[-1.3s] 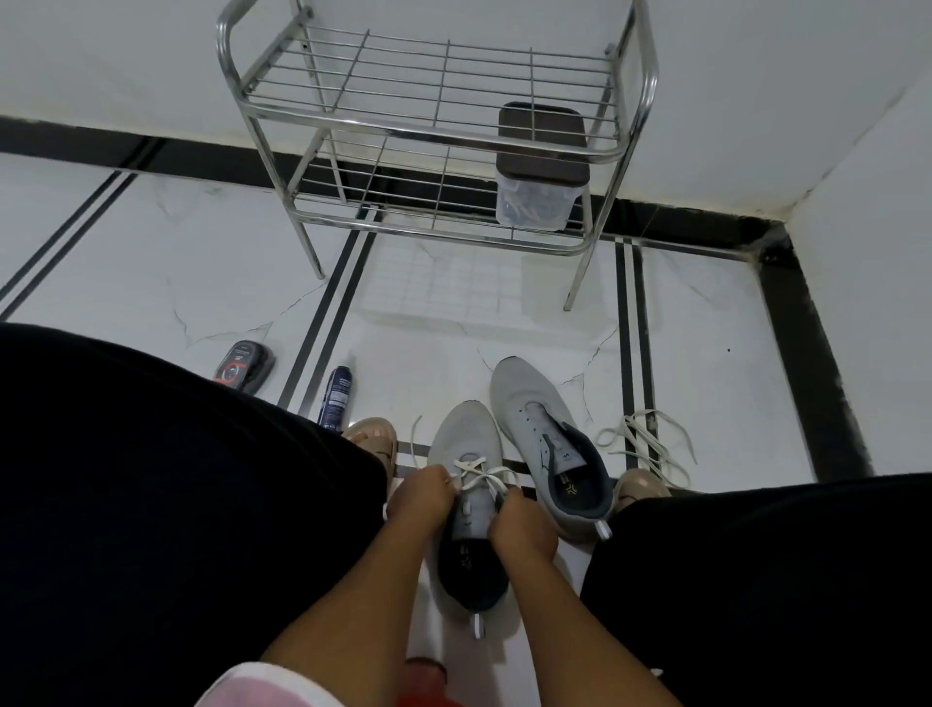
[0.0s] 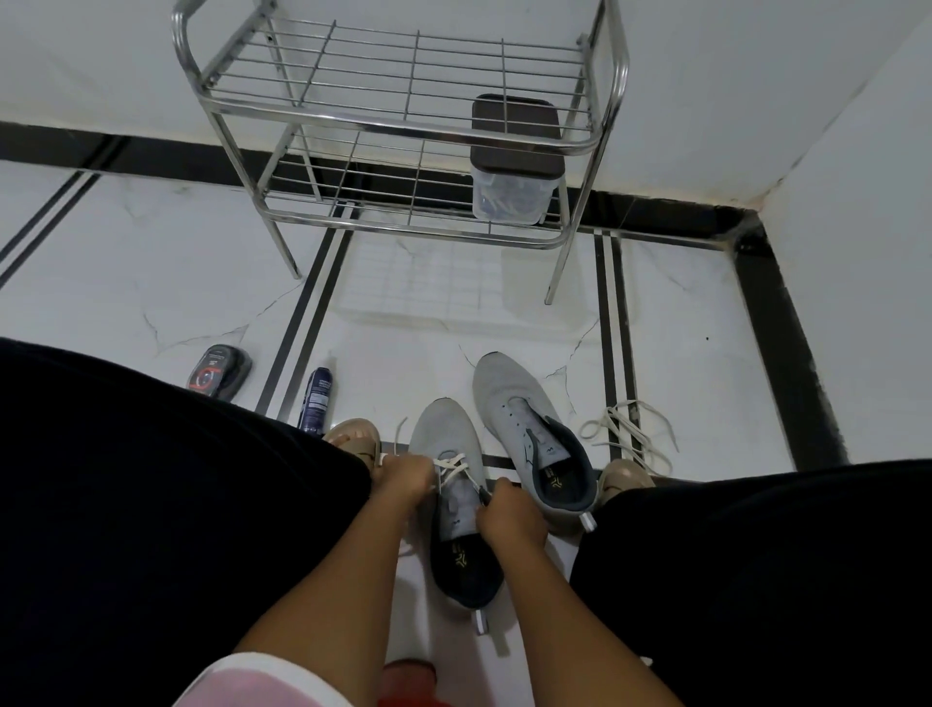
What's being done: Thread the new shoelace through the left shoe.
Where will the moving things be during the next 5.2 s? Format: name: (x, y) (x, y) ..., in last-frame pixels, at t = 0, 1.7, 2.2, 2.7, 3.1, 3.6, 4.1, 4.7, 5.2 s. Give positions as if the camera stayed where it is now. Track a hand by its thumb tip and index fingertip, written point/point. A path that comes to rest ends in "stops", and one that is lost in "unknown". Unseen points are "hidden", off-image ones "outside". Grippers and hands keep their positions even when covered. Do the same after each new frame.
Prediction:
left hand: (423, 469)/(412, 467) (404, 398)/(383, 402) (475, 429)/(477, 442) (450, 462)/(447, 475) (458, 479)/(449, 485) (460, 472)/(459, 472) (432, 502)/(402, 482) (429, 479)/(428, 483) (434, 469)/(435, 471)
right hand: (486, 498)/(498, 490) (529, 436)/(518, 430) (513, 427)/(505, 430) (473, 492)/(468, 499) (479, 494)/(469, 490) (476, 475)/(472, 479) (610, 420)/(616, 412) (622, 439)/(620, 431) (488, 474)/(482, 475)

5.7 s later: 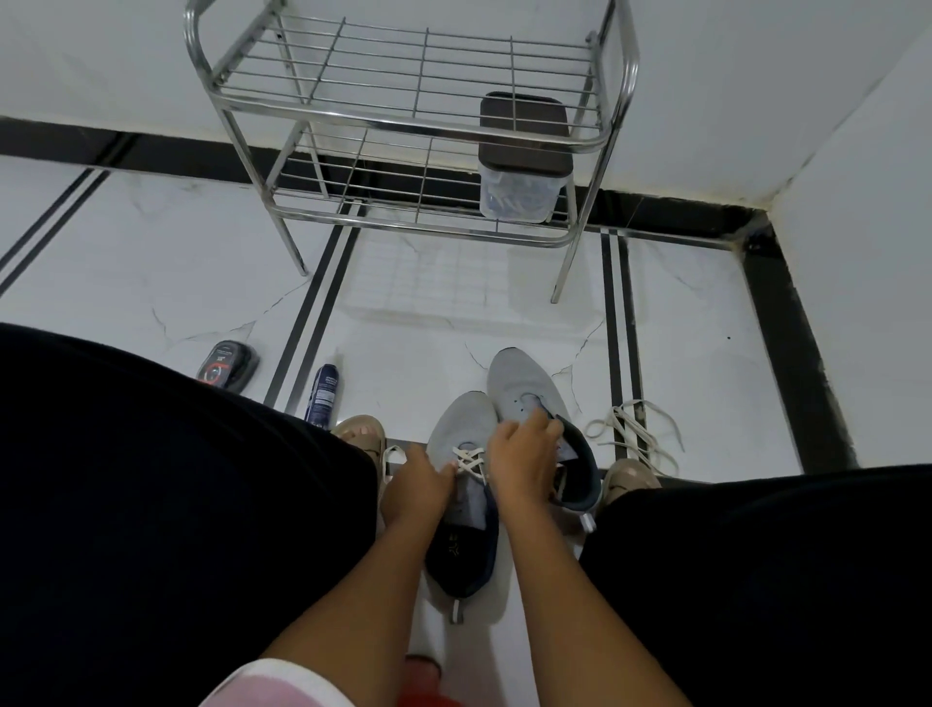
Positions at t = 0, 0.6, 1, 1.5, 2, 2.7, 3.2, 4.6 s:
left hand: (454, 463)/(426, 458) (433, 491)/(442, 477) (431, 492)/(439, 485) (432, 485)/(442, 484) (431, 477)/(424, 478) (424, 477)/(417, 471) (420, 412)/(421, 424) (436, 430)/(436, 436)
right hand: (515, 421)/(532, 411) (465, 488)/(456, 489) (465, 485)/(457, 486) (464, 480)/(455, 452) (466, 499)/(465, 460) (501, 506)/(495, 477) (491, 505)/(496, 490) (495, 500)/(501, 490)

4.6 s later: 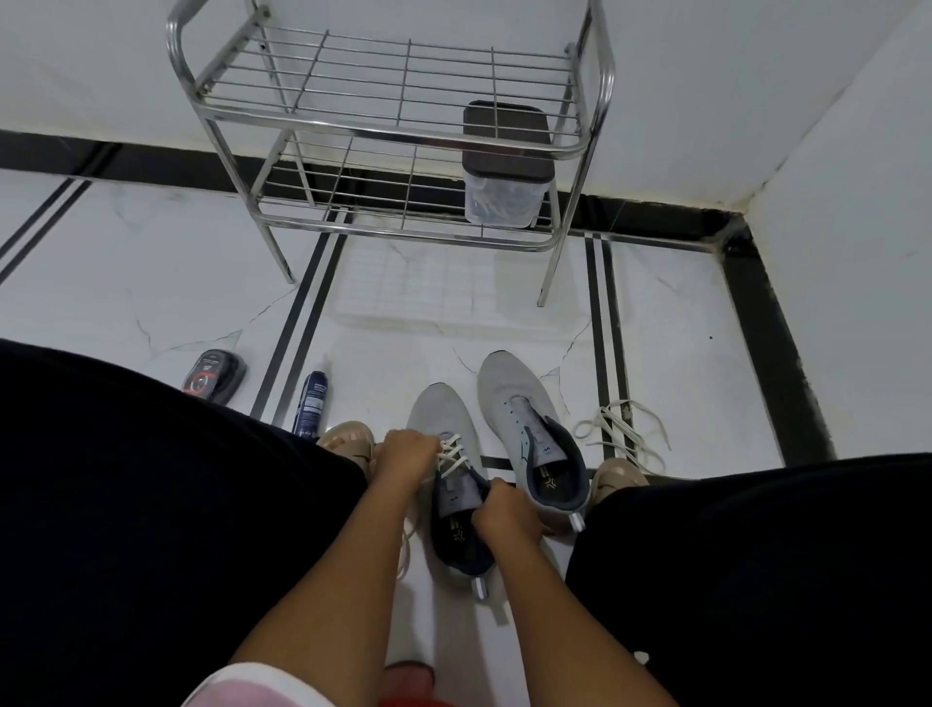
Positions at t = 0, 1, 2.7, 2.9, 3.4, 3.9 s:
left hand: (425, 434)/(426, 440) (467, 388)/(468, 385) (458, 458)/(460, 463) (458, 459)/(460, 465) (461, 461)/(464, 457) (433, 476)/(416, 476)
right hand: (485, 502)/(491, 492) (463, 410)/(457, 417) (482, 472)/(477, 463) (482, 473)/(477, 463) (476, 472)/(471, 467) (560, 421)/(539, 426)

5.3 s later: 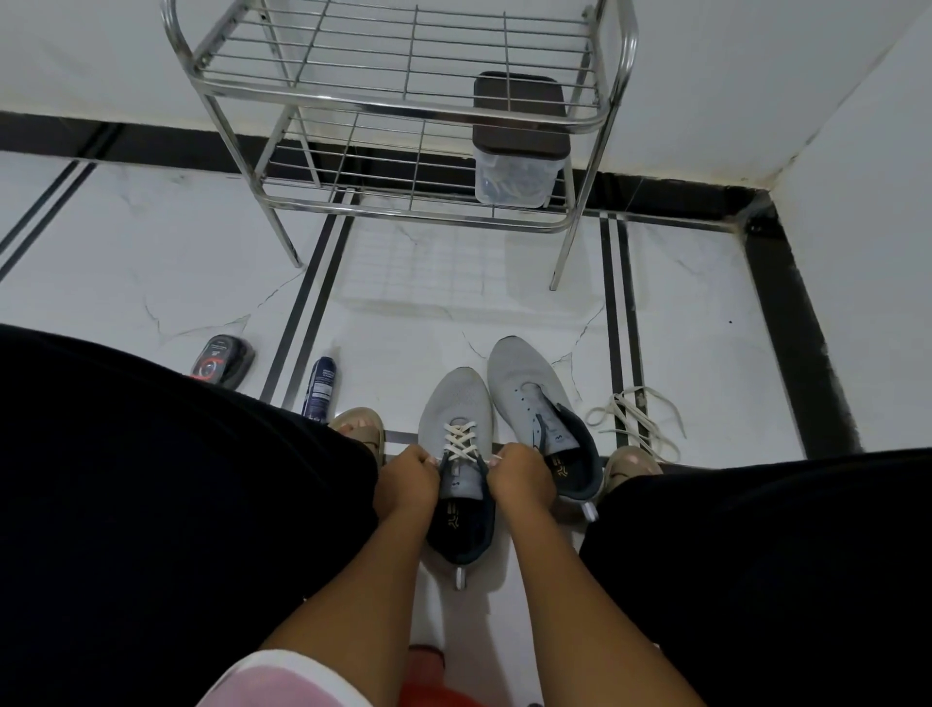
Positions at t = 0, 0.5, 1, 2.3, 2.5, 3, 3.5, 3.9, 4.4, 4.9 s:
left hand: (424, 456)/(430, 463) (431, 473)/(432, 470) (428, 474)/(434, 473) (330, 383)/(344, 378) (400, 359)/(404, 375) (412, 474)/(414, 478) (431, 447)/(425, 452) (464, 388)/(476, 385) (451, 381)/(451, 381) (431, 393)/(431, 375)
right hand: (500, 461)/(503, 458) (489, 401)/(472, 396) (458, 465)/(453, 469) (497, 516)/(500, 506) (491, 509)/(497, 501) (497, 466)/(491, 464) (489, 466)/(486, 464) (467, 436)/(455, 418) (468, 408)/(462, 421) (487, 424)/(483, 423)

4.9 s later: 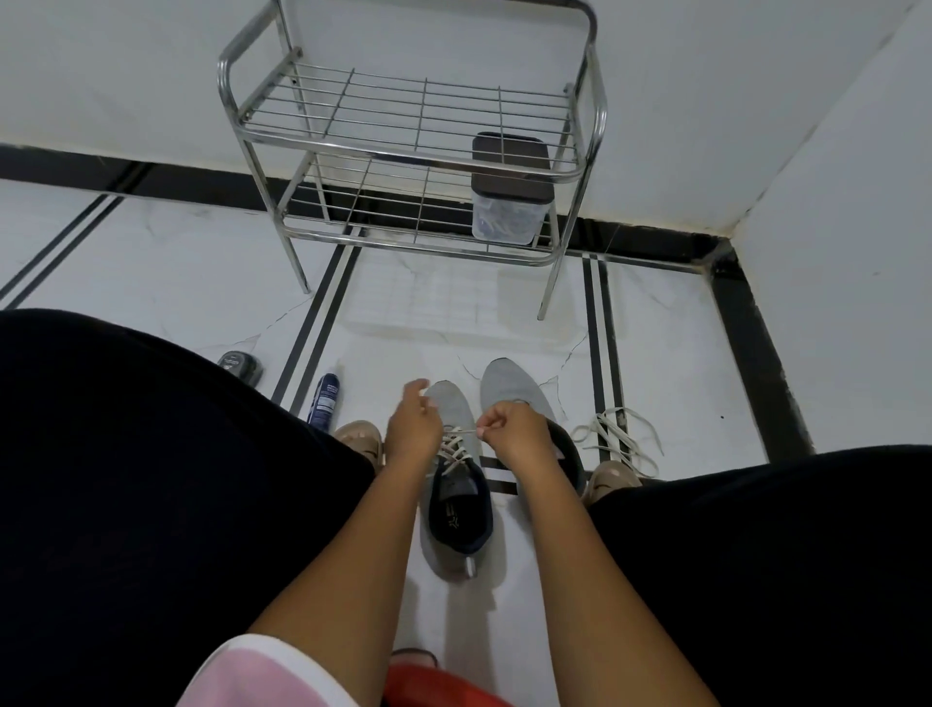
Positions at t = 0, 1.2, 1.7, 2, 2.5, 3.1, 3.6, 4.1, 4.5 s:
white shoelace: (453, 446) (450, 443) (417, 433) (454, 438) (453, 437) (453, 446) stops
left hand: (431, 400)/(431, 385) (465, 467)/(465, 468) (472, 460)/(470, 460) (466, 459)/(464, 458) (470, 462)/(466, 449) (433, 478)/(414, 461) (419, 471)/(424, 475) (416, 470)/(423, 474) (435, 461)/(417, 463)
right hand: (481, 428)/(477, 428) (483, 477)/(475, 470) (482, 476)/(472, 467) (481, 464)/(473, 464) (483, 473)/(473, 470) (638, 372)/(629, 366) (483, 467)/(479, 473) (485, 470)/(476, 473) (485, 452)/(497, 464)

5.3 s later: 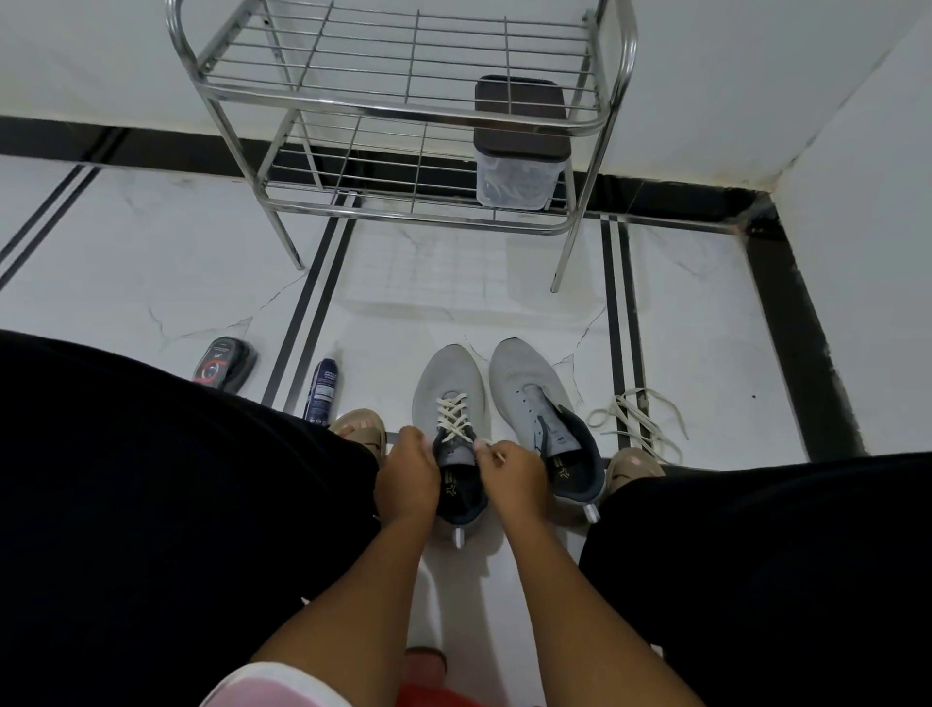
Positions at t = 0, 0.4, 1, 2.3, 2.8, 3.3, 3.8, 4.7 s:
grey sneaker: (456, 440) (454, 441) (452, 460) (452, 460) (452, 460) (452, 460) (452, 460) (454, 445)
white shoelace: (454, 417) (454, 420) (451, 424) (454, 438) (452, 438) (450, 440) (449, 440) (454, 421)
left hand: (422, 443)/(423, 438) (420, 446)/(423, 448) (429, 369)/(429, 404) (476, 337)/(473, 340) (483, 341)/(482, 340) (485, 335)/(481, 344) (484, 342)/(487, 346) (438, 459)/(425, 465)
right hand: (486, 442)/(489, 458) (495, 450)/(490, 457) (511, 376)/(505, 358) (484, 325)/(481, 322) (479, 326)/(474, 325) (477, 329)/(471, 324) (481, 323)/(477, 320) (480, 443)/(475, 438)

